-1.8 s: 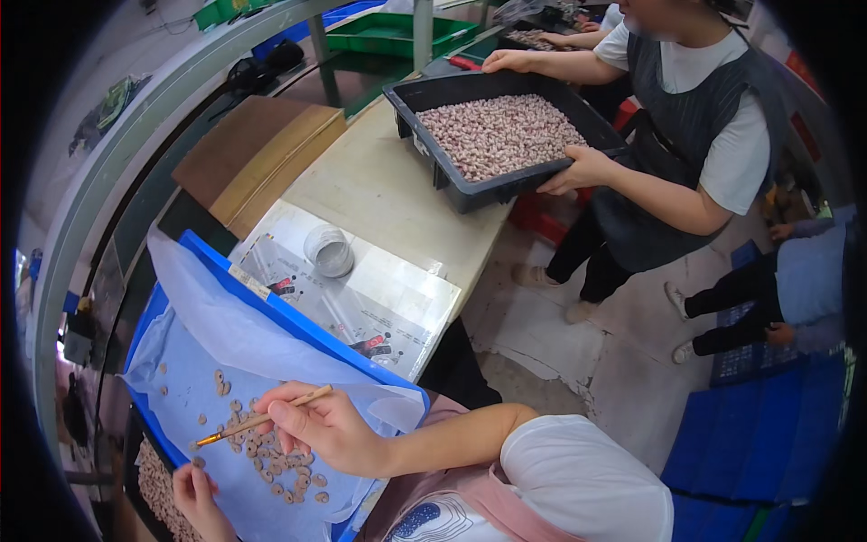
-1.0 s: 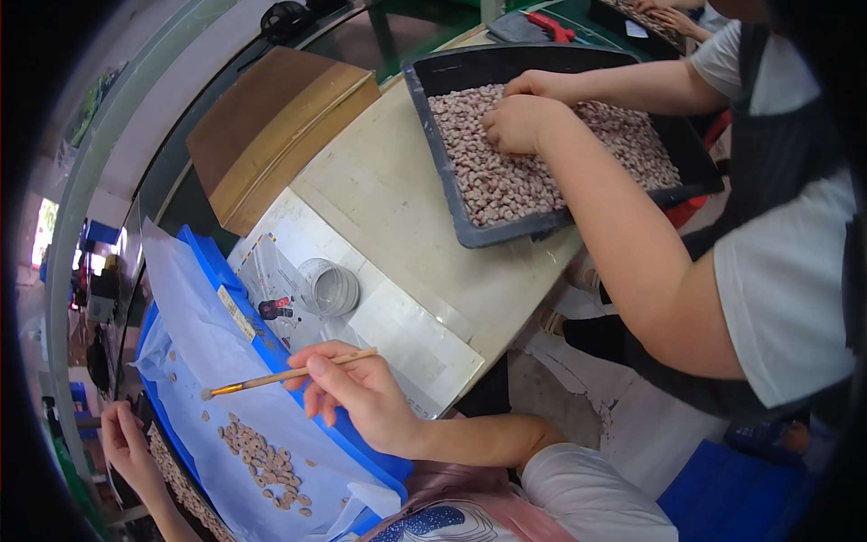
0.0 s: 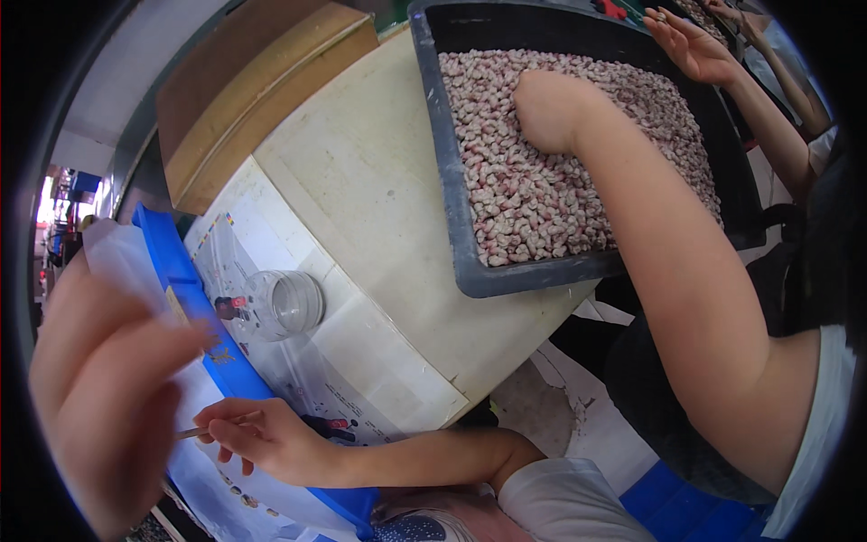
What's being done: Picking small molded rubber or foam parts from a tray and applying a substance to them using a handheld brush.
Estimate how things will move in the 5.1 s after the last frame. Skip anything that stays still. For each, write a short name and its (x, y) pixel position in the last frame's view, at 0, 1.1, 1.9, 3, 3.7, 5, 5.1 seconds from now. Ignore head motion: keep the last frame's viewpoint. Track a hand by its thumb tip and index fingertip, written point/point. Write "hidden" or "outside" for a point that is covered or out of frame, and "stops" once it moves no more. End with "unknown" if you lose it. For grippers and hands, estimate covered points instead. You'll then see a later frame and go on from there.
wooden paintbrush with gold ferrule: (203, 430) (215, 408) hidden hidden (167, 289) (144, 308) (147, 317)
small tan oval molded part: hidden (612, 266) (624, 300) (571, 251) hidden hidden hidden
left hand: (183, 357)/(190, 313) (598, 273)/(604, 254) (601, 302)/(627, 282) (550, 254)/(566, 205) (73, 292)/(79, 291) (140, 353)/(138, 350) (140, 354)/(139, 352)
right hand: (209, 426)/(198, 426) (225, 399)/(213, 405) (234, 402)/(225, 409) (200, 370)/(194, 375) (178, 280)/(173, 283) (119, 287)/(123, 294) (122, 290)/(129, 300)

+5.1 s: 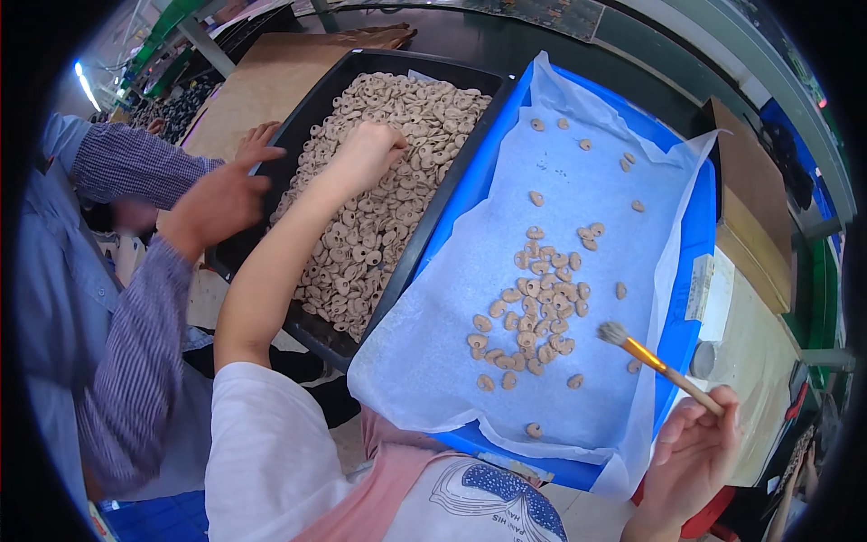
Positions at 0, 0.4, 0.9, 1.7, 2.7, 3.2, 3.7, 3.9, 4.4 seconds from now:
wooden paintbrush with gold ferrule: (668, 371) (621, 335) (634, 369) (616, 378) (640, 363) (627, 351) (614, 340) (609, 335) hidden
small tan oval molded part: hidden (465, 158) (552, 312) (549, 291) hidden hidden hidden hidden (223, 263)
left hand: (402, 152)/(399, 146) (456, 156)/(455, 154) (547, 315)/(548, 310) (538, 289)/(539, 291) (530, 304)/(529, 292) (413, 170)/(412, 177) unknown
right hand: (742, 408)/(718, 386) (677, 379)/(658, 364) (683, 427)/(667, 395) (667, 421)/(652, 394) (683, 407)/(673, 382) (717, 406)/(695, 374) (700, 373)/(674, 365) (695, 373)/(673, 370) (711, 376)/(695, 374)

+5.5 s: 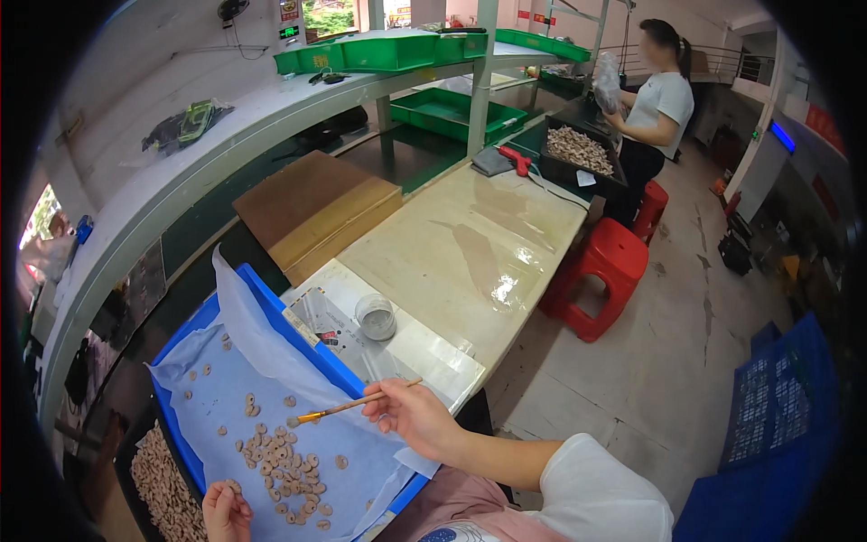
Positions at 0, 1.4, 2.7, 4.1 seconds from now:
wooden paintbrush with gold ferrule: (352, 404) (353, 375) hidden hidden
small tan oval molded part: (233, 486) (230, 459) hidden hidden
left hand: (221, 487)/(226, 493) (223, 460)/(229, 463) (216, 514)/(209, 513) (190, 508)/(188, 509)
right hand: (387, 383)/(367, 394) (405, 366)/(384, 370) (344, 376)/(330, 383) (311, 395)/(301, 404)

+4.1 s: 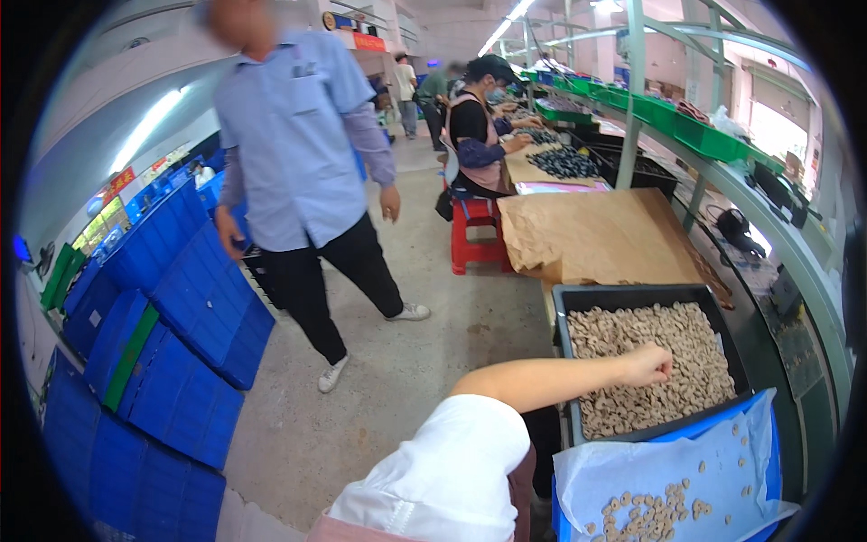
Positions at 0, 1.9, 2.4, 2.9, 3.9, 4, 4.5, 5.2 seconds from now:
small tan oval molded part: hidden hidden hidden hidden (680, 384) (684, 387) (686, 459) (664, 508)

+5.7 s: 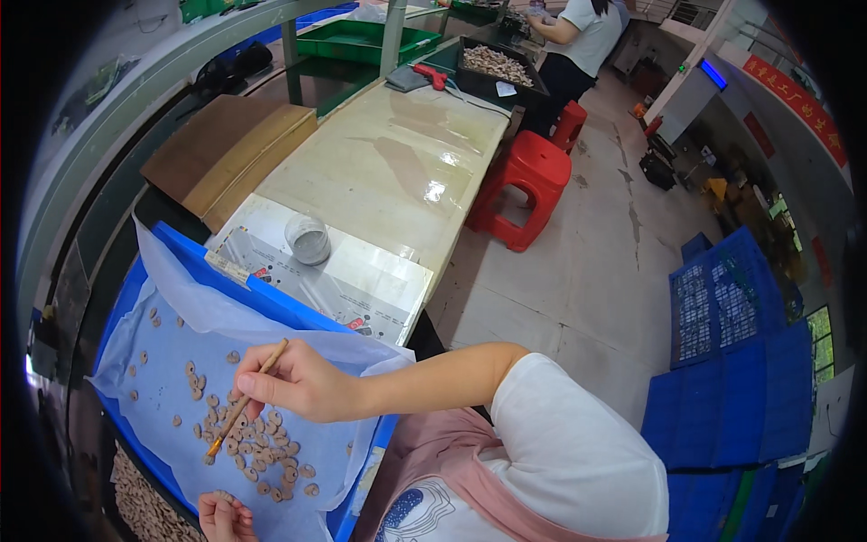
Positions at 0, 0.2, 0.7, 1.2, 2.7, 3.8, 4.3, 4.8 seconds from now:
wooden paintbrush with gold ferrule: (245, 400) (244, 404) (259, 396) (258, 422) (440, 158) (482, 114) (475, 111) (439, 179)
left hand: (221, 502)/(219, 496) (210, 496)/(216, 499) (224, 480)/(232, 477) (231, 492)/(235, 489) (190, 520)/(187, 513) outside/(176, 539) outside/(179, 541) (182, 541)/(179, 532)
right hand: (241, 384)/(241, 396) (244, 387)/(243, 399) (273, 362)/(267, 372) (268, 422)/(257, 419) (468, 154)/(456, 155) (496, 95)/(495, 106) (491, 92)/(491, 102) (457, 152)/(446, 151)

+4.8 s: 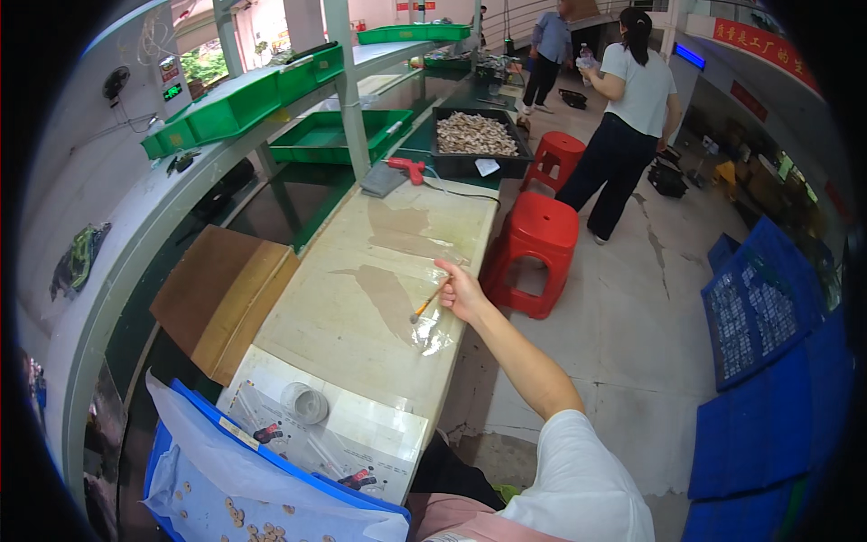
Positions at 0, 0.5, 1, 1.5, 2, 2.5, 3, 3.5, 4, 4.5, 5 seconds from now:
wooden paintbrush with gold ferrule: (432, 297) (428, 309) (440, 257) (443, 237) (409, 342) (411, 347) (413, 347) (312, 445) outside outside outside
right hand: (445, 264)/(434, 264) (438, 281)/(427, 278) (453, 228)/(444, 230) (456, 212)/(445, 209) (418, 314)/(401, 309) (423, 319)/(405, 316) (426, 320)/(407, 317) (339, 400)/(311, 415) outside outside outside

